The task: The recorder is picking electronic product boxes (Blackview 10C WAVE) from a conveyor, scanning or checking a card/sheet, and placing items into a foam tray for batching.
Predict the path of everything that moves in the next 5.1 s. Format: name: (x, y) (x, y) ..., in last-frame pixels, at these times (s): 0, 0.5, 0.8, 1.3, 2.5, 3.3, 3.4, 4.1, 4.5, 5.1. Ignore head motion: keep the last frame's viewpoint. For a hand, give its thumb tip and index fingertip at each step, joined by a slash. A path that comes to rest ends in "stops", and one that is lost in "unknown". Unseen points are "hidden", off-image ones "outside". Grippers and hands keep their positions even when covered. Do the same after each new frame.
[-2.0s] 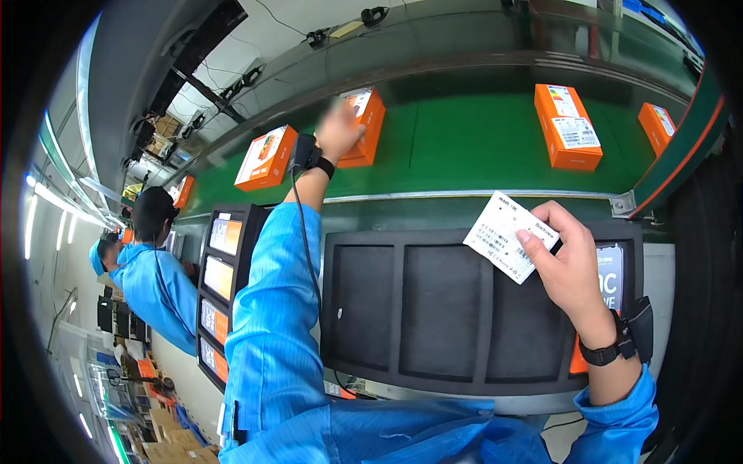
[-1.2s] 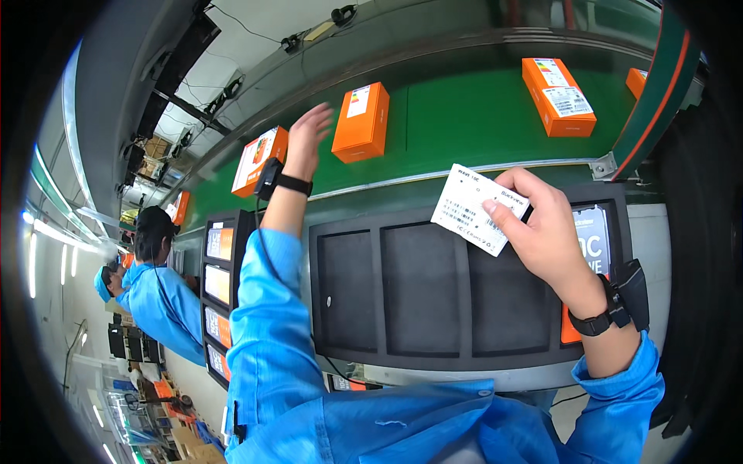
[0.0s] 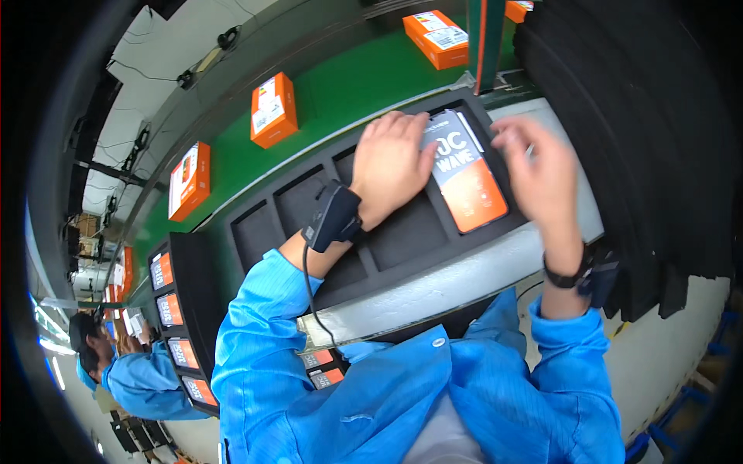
10C WAVE phone: (464, 172) (455, 170) (467, 157) (337, 132) (200, 165) (203, 167) (203, 167) hidden hidden hidden
white barcode label sheet: (469, 131) (469, 131) (469, 131) (469, 131) (408, 86) (373, 116) (369, 117) (358, 125) (359, 126) (365, 131)
orange box lid: (190, 180) (190, 180) (190, 180) (190, 180) (190, 180) (219, 149) (219, 148) (206, 153) (223, 148) (225, 146)
orange box base: hidden hidden hidden hidden (207, 180) (207, 180) (207, 180) (207, 180) (237, 155) (228, 143)
left hand: (432, 145)/(425, 116) (396, 146)/(412, 130) (358, 167)/(384, 147) (295, 173)/(327, 152) (185, 174)/(189, 173) (247, 148)/(224, 137) (248, 149)/(226, 138) (212, 168)/(202, 149) (227, 162)/(218, 142) (205, 164)/(207, 153)
right hand: (510, 139)/(505, 125) (488, 182)/(481, 169) (514, 167)/(491, 165) (395, 147)/(376, 135) (383, 90)/(383, 61) (360, 117)/(360, 107) (355, 120)/(355, 110) (345, 128)/(346, 118) (346, 128)/(347, 121) (349, 133)/(351, 126)

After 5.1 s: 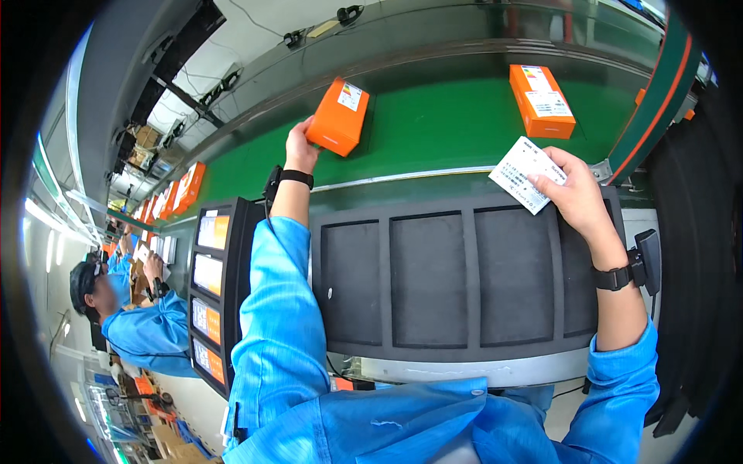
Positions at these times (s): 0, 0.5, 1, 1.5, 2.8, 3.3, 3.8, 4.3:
white barcode label sheet: (527, 175) (484, 186) (310, 141) (376, 165) stops
orange box lid: (339, 116) (365, 159) stops
orange box base: (341, 114) (364, 156) stops
black foam tray: (469, 276) (469, 276) (449, 273) (446, 259) (638, 371) (639, 379) hidden hidden
black foam tray: (211, 296) (211, 296) (211, 296) (211, 296) hidden hidden (450, 249) (450, 249)
left hand: (312, 126)/(317, 115) (359, 164)/(369, 132) (348, 130)/(350, 129) (308, 125)/(308, 126) unknown
right hand: (531, 177)/(530, 170) (501, 177)/(502, 165) (564, 215)/(584, 174) (584, 264)/(599, 257) (625, 413)/(624, 417) (627, 422)/(625, 419) (659, 411)/(667, 403) (377, 227)/(367, 224)

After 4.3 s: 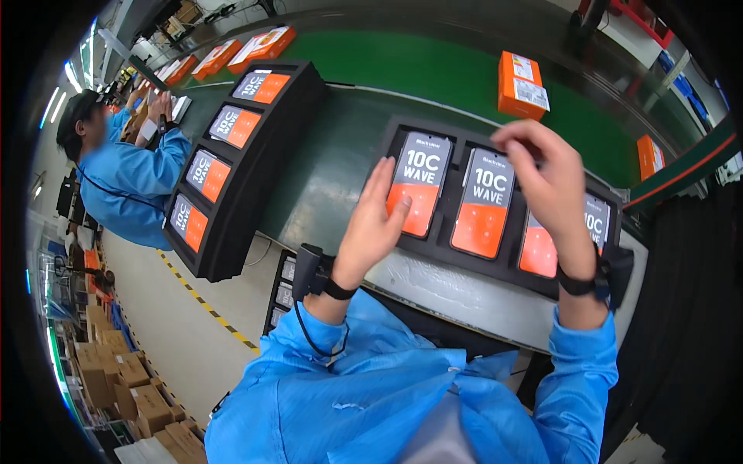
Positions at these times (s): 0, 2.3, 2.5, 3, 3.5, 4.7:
left hand: (400, 201)/(388, 162) (508, 402)/(524, 394) (506, 403)/(522, 396) (506, 406)/(520, 401) (506, 406)/(519, 403) (504, 398)/(512, 399)
right hand: (514, 148)/(503, 141) (515, 207)/(505, 204) (527, 295)/(521, 296) (515, 395)/(515, 389) (518, 405)/(515, 401) (540, 132)/(536, 134)

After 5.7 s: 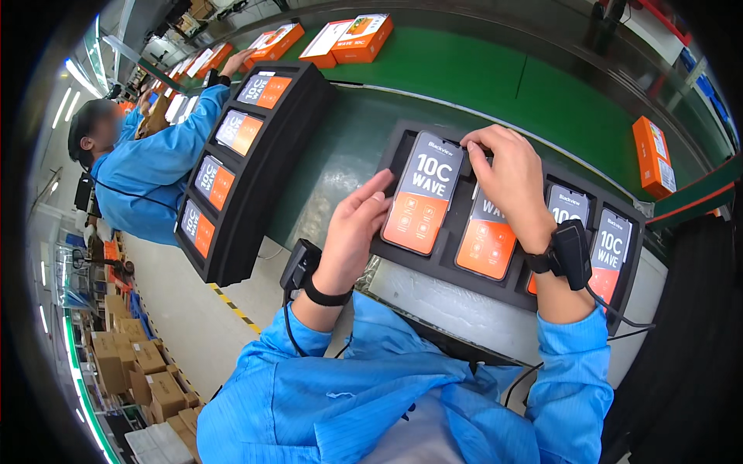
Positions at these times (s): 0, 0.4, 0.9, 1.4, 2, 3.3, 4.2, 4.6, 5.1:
10C WAVE phone: (423, 193) (392, 171) (307, 29) (347, 39) (364, 38) (396, 39) hidden hidden hidden
orange box lid: (362, 38) (362, 38) (362, 38) (362, 38) (362, 38) (460, 48) (424, 40) (444, 41) (502, 62)
orange box base: (325, 44) (325, 44) (325, 44) (325, 44) (325, 44) (325, 44) (432, 52) (450, 40) (503, 59)
white barcode label sheet: hidden (437, 180) (419, 190) (414, 184) (420, 181) (419, 185) (418, 185) (422, 183) (408, 192)
left hand: (388, 197)/(399, 181) (350, 177)/(372, 167) (281, 33)/(292, 30) (335, 30)/(340, 36) (358, 50)/(359, 43) (471, 63)/(454, 38) (436, 51)/(420, 25) (436, 30)/(435, 26) (406, 143)/(420, 119)
right hand: (477, 147)/(473, 145) (478, 143)/(474, 142) (431, 209)/(439, 160) (429, 214)/(435, 173) (433, 212)/(432, 166) (428, 210)/(429, 170) (432, 198)/(435, 175) (434, 190)/(436, 166) (428, 194)/(433, 170)

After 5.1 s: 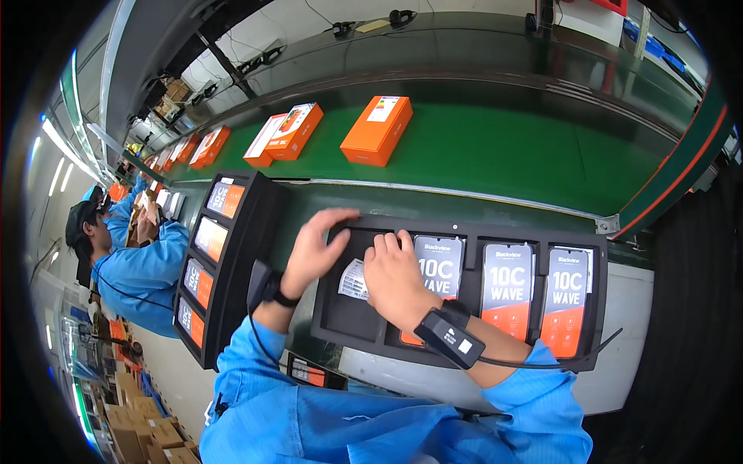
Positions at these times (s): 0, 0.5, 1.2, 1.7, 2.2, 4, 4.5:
10C WAVE phone: (433, 284) (433, 284) (433, 284) (431, 290) (410, 269) (308, 132) hidden
white barcode label sheet: (355, 281) (353, 228) (396, 134) stops
orange box base: (264, 140) (264, 140) (264, 140) (264, 140) (264, 140) (264, 140) (304, 138)
white barcode label sheet: hidden hidden hidden hidden (463, 256) (351, 272) (337, 274)
left hand: (348, 236)/(356, 211) (340, 217)/(342, 213) (373, 229)/(381, 217) (407, 271)/(414, 285) (394, 261)/(403, 259) (296, 124)/(287, 108) (316, 136)/(306, 118)
right hand: (376, 277)/(378, 255) (377, 241)/(381, 216) (473, 151)/(476, 139) (451, 164)/(449, 158) (481, 230)/(483, 223) (388, 271)/(379, 257) (375, 276)/(361, 255)

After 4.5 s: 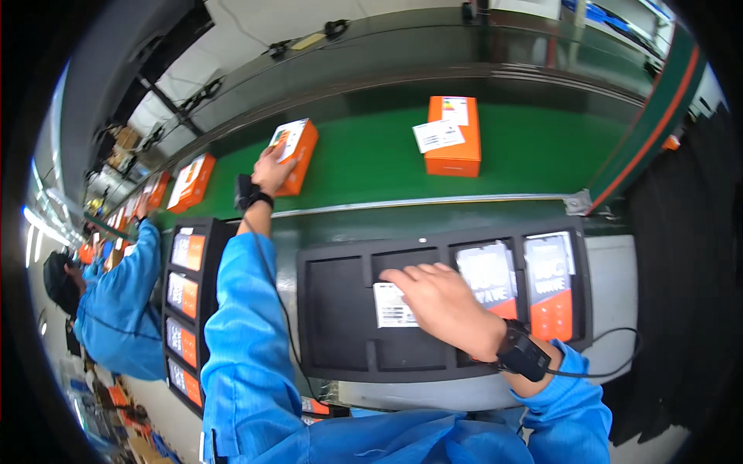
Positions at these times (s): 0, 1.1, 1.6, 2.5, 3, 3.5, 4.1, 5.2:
10C WAVE phone: (490, 292) (490, 292) (490, 292) (477, 305) (462, 313) (446, 303) (365, 271) (207, 190)
orange box lid: (293, 154) (349, 184) stops
orange box base: (300, 166) (346, 182) stops
white barcode label sheet: (396, 305) (398, 234) (314, 158) (352, 174) stops
white barcode label sheet: hidden hidden hidden hidden hidden (478, 263) (467, 182) (405, 293)
left hand: (299, 162)/(284, 143) (362, 218)/(364, 211) (292, 159)/(293, 155) (450, 325)/(452, 296) (434, 304)/(443, 283) (411, 304)/(424, 276) (328, 275)/(340, 248) (191, 185)/(192, 179)
right hand: (414, 296)/(397, 279) (420, 228)/(426, 204) (441, 220)/(443, 193) (495, 332)/(508, 306) (482, 332)/(490, 309) (485, 282)/(456, 281) (484, 195)/(477, 194) (425, 287)/(431, 279)

